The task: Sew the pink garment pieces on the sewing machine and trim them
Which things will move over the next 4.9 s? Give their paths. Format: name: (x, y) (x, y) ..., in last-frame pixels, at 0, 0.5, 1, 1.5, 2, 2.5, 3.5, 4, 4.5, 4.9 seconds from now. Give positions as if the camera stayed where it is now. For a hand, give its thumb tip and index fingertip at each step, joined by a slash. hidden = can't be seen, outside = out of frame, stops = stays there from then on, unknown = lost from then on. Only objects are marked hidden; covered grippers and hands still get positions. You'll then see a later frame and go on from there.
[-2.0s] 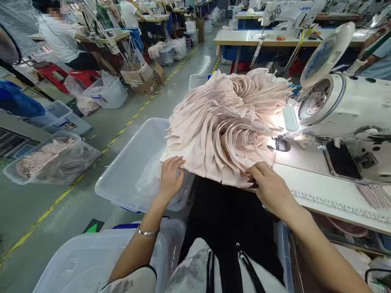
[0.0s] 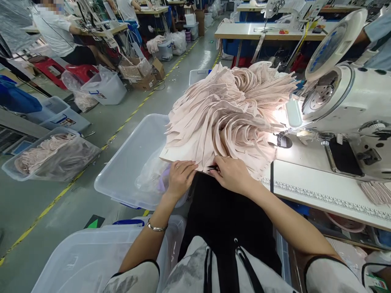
bundle of pink garment pieces: (227, 118) (228, 117) (225, 116) (226, 115) (225, 115) (227, 116) (226, 115) (221, 114) (218, 108) (214, 112)
black thread snips: (213, 168) (208, 172) (218, 177) (240, 182) (252, 181) (249, 185) (274, 158) (286, 158) (263, 166) (227, 168)
left hand: (194, 169)/(199, 167) (199, 169)/(202, 163) (205, 171)/(210, 171) (221, 176)/(227, 177) (230, 180)/(236, 176) (235, 180)/(239, 182) (261, 168)/(266, 163) (272, 165)/(269, 155) (195, 147)/(187, 151) (197, 168)/(194, 168)
right hand: (212, 169)/(215, 165) (210, 172)/(212, 170) (220, 180)/(221, 178) (242, 184)/(244, 182) (250, 182)/(253, 180) (250, 187)/(253, 187) (278, 159)/(274, 160) (283, 158)/(286, 158) (258, 169)/(263, 165) (227, 171)/(227, 166)

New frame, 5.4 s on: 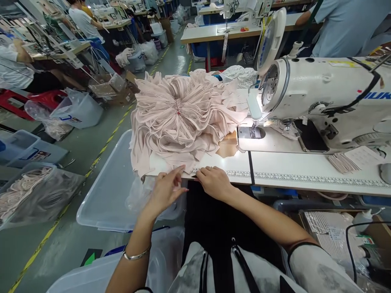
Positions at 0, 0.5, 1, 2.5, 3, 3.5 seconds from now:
bundle of pink garment pieces: (182, 118) (182, 118) (181, 120) hidden (172, 121) (184, 136)
black thread snips: (196, 176) (203, 166) (210, 155) hidden hidden hidden
left hand: (185, 183)/(186, 175) (183, 176)/(184, 177) (197, 159)/(195, 152) unknown
right hand: (195, 176)/(198, 177) (200, 166)/(197, 168) (211, 158)/(214, 158) unknown

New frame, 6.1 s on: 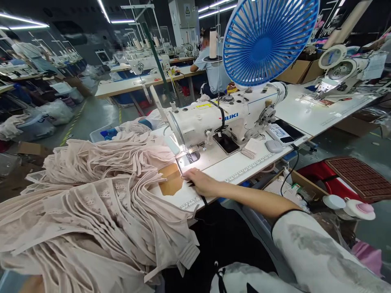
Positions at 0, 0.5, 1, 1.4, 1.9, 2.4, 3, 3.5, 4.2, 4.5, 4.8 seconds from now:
bundle of pink garment pieces: hidden hidden (114, 210) (124, 202) (128, 185) (130, 194) (126, 204) (144, 187) (140, 187) (137, 189) (131, 194)
black thread snips: hidden hidden (200, 189) (109, 246) (129, 235) (149, 225) (139, 291) outside outside outside outside

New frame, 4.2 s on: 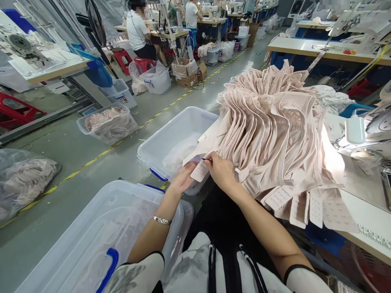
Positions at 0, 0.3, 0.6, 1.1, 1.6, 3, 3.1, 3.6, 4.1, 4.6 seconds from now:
black thread snips: (206, 160) (210, 167) (205, 165) (211, 167) (209, 164) (213, 167) (212, 167) (216, 170) (214, 169) (219, 163)
left hand: (197, 163)/(199, 163) (191, 163)/(193, 157) (189, 160)/(195, 154) (197, 165)/(198, 161) (199, 163)/(203, 159) (198, 160)/(202, 157) (199, 161)/(203, 157) (198, 161)/(201, 157) (208, 167)/(206, 160) (213, 172)/(207, 171)
right hand: (206, 160)/(207, 159) (210, 168)/(211, 164) (205, 167)/(207, 165) (210, 169)/(211, 166) (210, 165)/(212, 165) (213, 169)/(215, 167) (212, 167)/(215, 167) (217, 170)/(218, 168) (212, 169)/(211, 158) (218, 163)/(219, 160)

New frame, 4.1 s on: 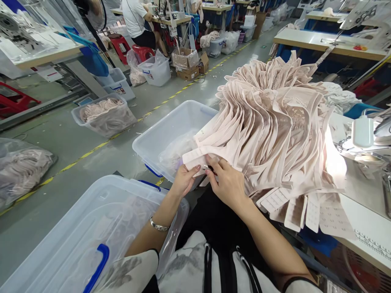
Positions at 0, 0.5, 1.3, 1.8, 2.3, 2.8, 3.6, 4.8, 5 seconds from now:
black thread snips: (209, 168) (215, 161) (210, 164) (214, 170) (213, 162) (215, 167) (216, 170) (218, 169) (220, 168)
left hand: (203, 165)/(202, 158) (208, 171)/(202, 170) (196, 156)/(200, 152) (195, 160)/(200, 155) (205, 167)/(208, 160) (196, 158)/(200, 152) (195, 157)/(200, 152) (199, 157)/(205, 151) (202, 158)/(207, 153)
right hand: (207, 168)/(207, 156) (213, 162)/(216, 158) (209, 164)/(213, 165) (215, 169)/(215, 167) (213, 165)/(216, 165) (214, 168)/(217, 167) (214, 169)/(217, 168) (218, 169)/(221, 168) (219, 169)/(222, 168)

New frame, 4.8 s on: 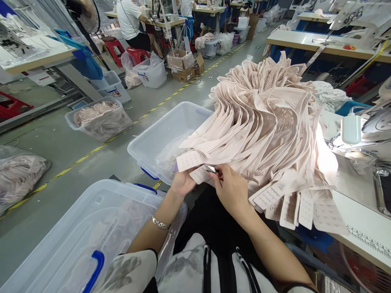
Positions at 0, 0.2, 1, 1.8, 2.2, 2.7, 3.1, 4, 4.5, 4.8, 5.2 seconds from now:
left hand: (194, 158)/(199, 153) (197, 160)/(202, 155) (194, 158)/(200, 151) (195, 160)/(200, 154) (200, 166)/(203, 159) (195, 159)/(201, 154) (199, 162)/(202, 155) (194, 160)/(199, 150) (221, 183)/(218, 178) (193, 155)/(198, 146) (200, 163)/(207, 158)

